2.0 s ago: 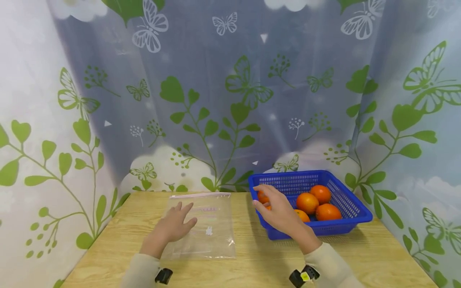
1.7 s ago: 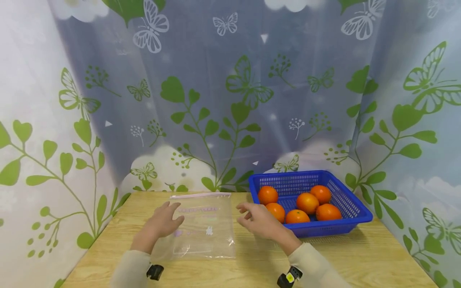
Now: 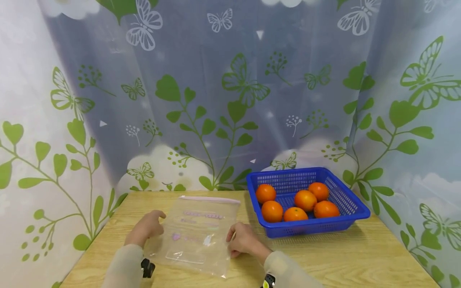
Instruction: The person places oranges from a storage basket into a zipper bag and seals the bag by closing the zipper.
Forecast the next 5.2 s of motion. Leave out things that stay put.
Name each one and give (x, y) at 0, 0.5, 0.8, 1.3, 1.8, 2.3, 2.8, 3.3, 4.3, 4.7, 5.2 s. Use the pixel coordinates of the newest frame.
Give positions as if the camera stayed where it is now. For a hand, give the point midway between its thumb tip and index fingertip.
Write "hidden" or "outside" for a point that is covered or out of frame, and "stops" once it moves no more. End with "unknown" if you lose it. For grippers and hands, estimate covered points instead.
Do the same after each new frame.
clear plastic zipper bag: (197, 233) (197, 238) (196, 240) (195, 239) (192, 239) (183, 241) (173, 240) (172, 240) (181, 227) stops
left hand: (167, 219) (183, 213) (188, 213) (190, 213) (191, 214) (198, 220) (204, 217) (201, 219) (209, 216) (211, 214) (207, 213)
right hand: (230, 241) (218, 258) (215, 257) (235, 214) (236, 217) (230, 230) (220, 233) (215, 232) (218, 215) (221, 208) (222, 210)

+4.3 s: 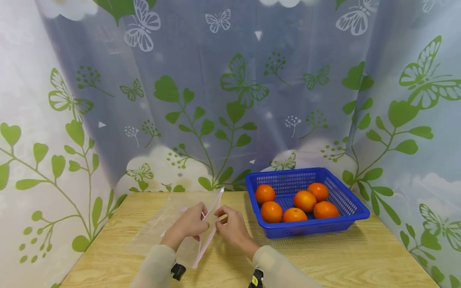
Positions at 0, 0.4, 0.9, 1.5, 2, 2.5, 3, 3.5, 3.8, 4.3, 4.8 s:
clear plastic zipper bag: (180, 228) (182, 228) (182, 227) (185, 225) (190, 226) (186, 221) (185, 221) (190, 219) (193, 222) stops
left hand: (208, 217) (210, 215) (206, 214) (195, 207) (186, 204) (194, 204) (198, 210) (193, 210) (186, 206) (186, 208) (197, 206)
right hand: (217, 215) (221, 209) (222, 210) (226, 212) (232, 216) (226, 216) (222, 217) (228, 220) (233, 222) (232, 226) (226, 220)

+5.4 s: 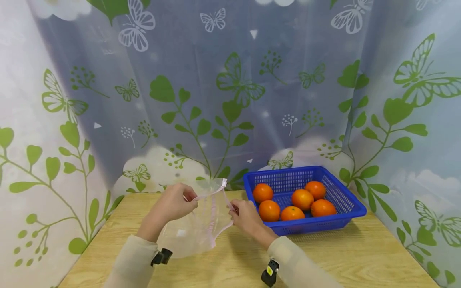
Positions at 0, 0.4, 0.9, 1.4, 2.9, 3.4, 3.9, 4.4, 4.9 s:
clear plastic zipper bag: (193, 222) (193, 223) (194, 223) (190, 219) (196, 228) (198, 233) (199, 233) (195, 230) (199, 227)
left hand: (199, 201) (203, 197) (205, 198) (195, 188) (208, 198) (211, 201) (211, 205) (211, 206) (215, 204)
right hand: (229, 207) (229, 210) (231, 208) (234, 206) (235, 208) (237, 207) (242, 205) (242, 206) (245, 202)

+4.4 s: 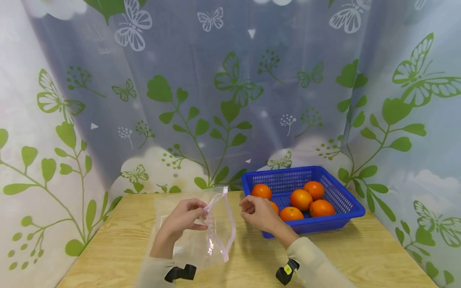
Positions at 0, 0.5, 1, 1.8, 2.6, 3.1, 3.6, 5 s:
right hand: (240, 207) (243, 203) (257, 194) (271, 197) (277, 206) (280, 209) stops

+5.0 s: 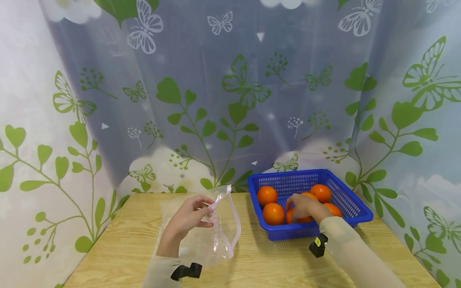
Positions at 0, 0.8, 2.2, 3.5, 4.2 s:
clear plastic zipper bag: (197, 228) (196, 229) (196, 229) (206, 233) (208, 234)
orange: (299, 217) (298, 211) (289, 204) (277, 208) (270, 213)
left hand: (214, 204) (214, 203) (214, 204) (224, 205) (225, 207)
right hand: (287, 213) (287, 207) (279, 198) (271, 199) (265, 203)

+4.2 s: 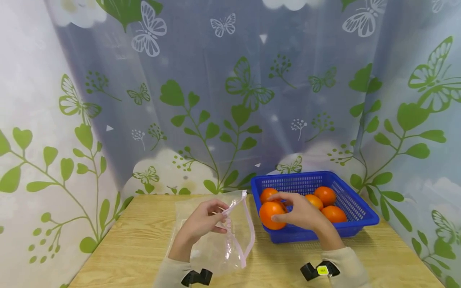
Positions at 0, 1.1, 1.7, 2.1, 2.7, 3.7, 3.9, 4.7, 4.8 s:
orange: (273, 215) (263, 213) (256, 214) (252, 217) (247, 221) (246, 224) (244, 226) (239, 233) (239, 233)
right hand: (268, 206) (261, 204) (254, 205) (251, 208) (245, 212) (243, 216) (241, 218) (236, 224) (236, 225)

